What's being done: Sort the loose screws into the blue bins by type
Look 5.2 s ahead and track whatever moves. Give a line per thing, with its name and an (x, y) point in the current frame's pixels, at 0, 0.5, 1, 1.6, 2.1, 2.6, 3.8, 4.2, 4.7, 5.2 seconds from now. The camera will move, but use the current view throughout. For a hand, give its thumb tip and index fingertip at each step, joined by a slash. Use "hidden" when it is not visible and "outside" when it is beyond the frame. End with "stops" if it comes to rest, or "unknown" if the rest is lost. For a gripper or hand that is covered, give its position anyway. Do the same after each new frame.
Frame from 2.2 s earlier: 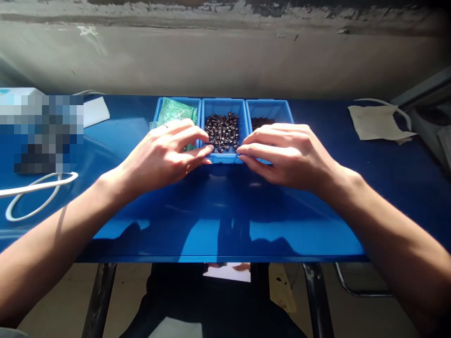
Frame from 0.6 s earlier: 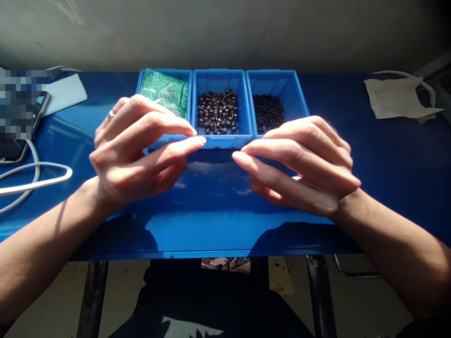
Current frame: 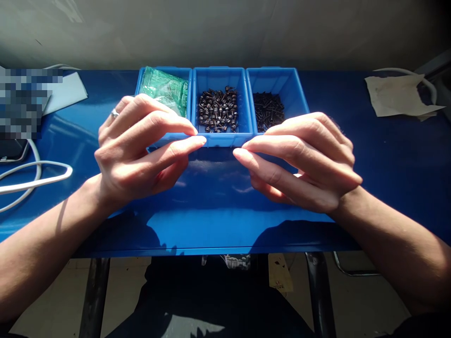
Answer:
left hand: (186, 151)/(213, 144) (185, 147)/(208, 145) (186, 148)/(208, 145) (187, 149)/(208, 142) (189, 147)/(206, 142) (187, 147)/(205, 143) (193, 143)/(208, 129) (185, 144)/(201, 140) (182, 144)/(198, 149) (178, 140)/(195, 141)
right hand: (245, 159)/(234, 158) (254, 153)/(240, 158) (251, 150)/(240, 155) (259, 152)/(244, 159) (250, 154)/(240, 153) (241, 160)/(237, 155) (254, 139)/(239, 137) (262, 146)/(239, 149) (261, 145)/(243, 148) (255, 147)/(237, 153)

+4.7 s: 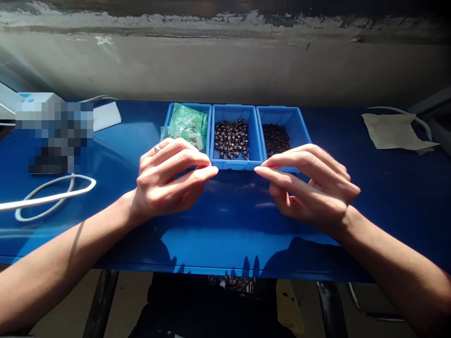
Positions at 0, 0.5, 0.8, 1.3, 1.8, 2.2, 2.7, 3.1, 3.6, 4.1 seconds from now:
left hand: (204, 169)/(218, 174) (201, 165)/(216, 168) (207, 164)/(220, 161) (208, 165)/(226, 167) (210, 165)/(228, 168) (210, 166)/(228, 168) (208, 165)/(224, 165) (205, 163)/(221, 159) (204, 163)/(220, 160) (208, 171)/(203, 176)
right hand: (271, 174)/(256, 176) (266, 175)/(251, 180) (262, 167)/(249, 163) (260, 163)/(251, 165) (259, 163)/(254, 166) (260, 165)/(250, 165) (263, 166)/(253, 165) (264, 165)/(256, 159) (268, 166)/(255, 162) (269, 168)/(252, 168)

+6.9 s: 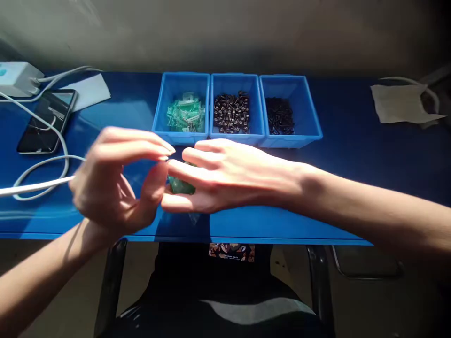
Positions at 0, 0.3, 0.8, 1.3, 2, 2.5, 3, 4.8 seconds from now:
stack of green screw packets: (182, 182) (208, 185) (261, 194) (262, 193) (253, 199) (273, 201) (293, 197) hidden
green screw packet: hidden hidden hidden hidden (173, 172) (184, 157) (183, 161) (176, 157)
green screw packet: hidden hidden hidden hidden hidden (205, 165) (219, 180) (202, 168)
green screw packet: hidden hidden hidden hidden (218, 173) (231, 178) (230, 164) (230, 164)
green screw packet: hidden hidden hidden hidden hidden hidden (272, 163) (249, 166)
right hand: (171, 178)/(169, 170) (205, 195)/(185, 195) (257, 197)/(244, 195) (260, 187)/(247, 190) (268, 200)/(246, 205) (280, 199)/(279, 218) (300, 183)/(307, 207) unknown

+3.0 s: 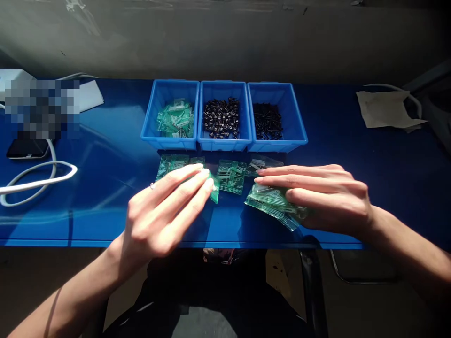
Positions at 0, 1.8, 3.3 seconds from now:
stack of green screw packets: (276, 201) hidden (271, 193)
green screw packet: (207, 184) (192, 172) (198, 166)
green screw packet: (259, 167) (238, 170) (238, 170)
left hand: (200, 195)/(213, 187) (168, 193)/(177, 177) (177, 181)/(189, 170)

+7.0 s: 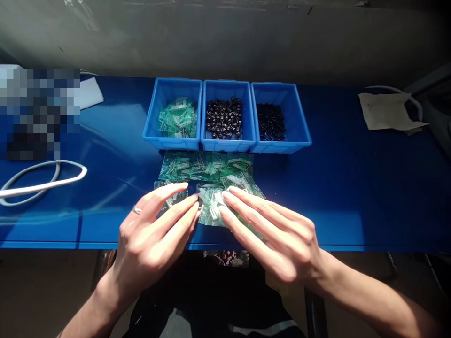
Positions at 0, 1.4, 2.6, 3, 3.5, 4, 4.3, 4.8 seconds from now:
stack of green screw packets: (243, 205) (307, 186) (303, 197) (247, 197) (275, 163) (272, 171) stops
green screw packet: (211, 207) hidden (199, 198) stops
green screw packet: hidden (234, 202) (225, 189) (224, 194) stops
green screw packet: hidden (248, 203) (259, 203) stops
green screw packet: hidden hidden hidden (226, 185) (193, 169) (156, 213) (169, 220) (181, 211)
left hand: (191, 216)/(201, 210) (222, 206)/(227, 212) (234, 219)/(252, 205) (216, 193)/(229, 180) (178, 179)/(191, 174) (226, 275)/(215, 234) (152, 234)/(161, 236) (169, 227)/(176, 217)
right hand: (238, 224)/(223, 214) (307, 175)/(315, 167) (299, 187)/(306, 180) (250, 197)/(229, 191) (280, 168)/(268, 171) (274, 203)/(269, 186) (270, 201)/(265, 181) (237, 214)/(225, 195)

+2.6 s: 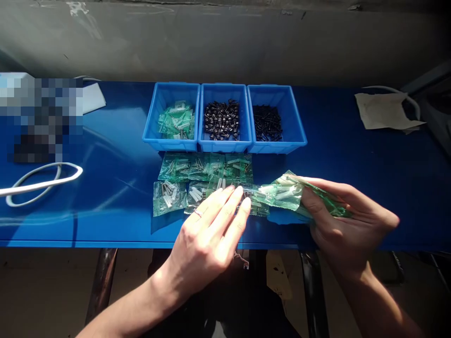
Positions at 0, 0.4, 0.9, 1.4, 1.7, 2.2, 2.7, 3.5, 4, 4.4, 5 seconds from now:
stack of green screw packets: (300, 195) (241, 194) (272, 163) (269, 170) (267, 169) (268, 168) (268, 168) (270, 172) (272, 177) stops
green screw packet: hidden (223, 183) (192, 169) (155, 212) (168, 219) (181, 211) (182, 220) (188, 211) (181, 170) stops
handful of small green packets: (177, 120) (177, 120) (177, 120) (177, 120) (177, 120) (177, 120) (177, 120) (177, 120) (177, 120) (171, 123) (181, 82)
left hand: (232, 218)/(249, 203) (214, 191)/(225, 178) (176, 178)/(188, 173) (222, 271)/(212, 231) (152, 233)/(160, 234) (169, 226)/(175, 216) (161, 236)/(173, 231) (176, 210)/(189, 203) (170, 134)/(171, 124) (147, 101)/(154, 84) (122, 68)/(149, 80)
right hand: (296, 186)/(303, 178) (247, 195)/(222, 186) (277, 167)/(266, 170) (272, 202)/(267, 185) (268, 200)/(262, 180) (235, 213)/(223, 195) (242, 216)/(229, 206) (280, 200)/(267, 190) (207, 125)/(206, 120) (136, 109)/(175, 110) (184, 102)/(174, 85)

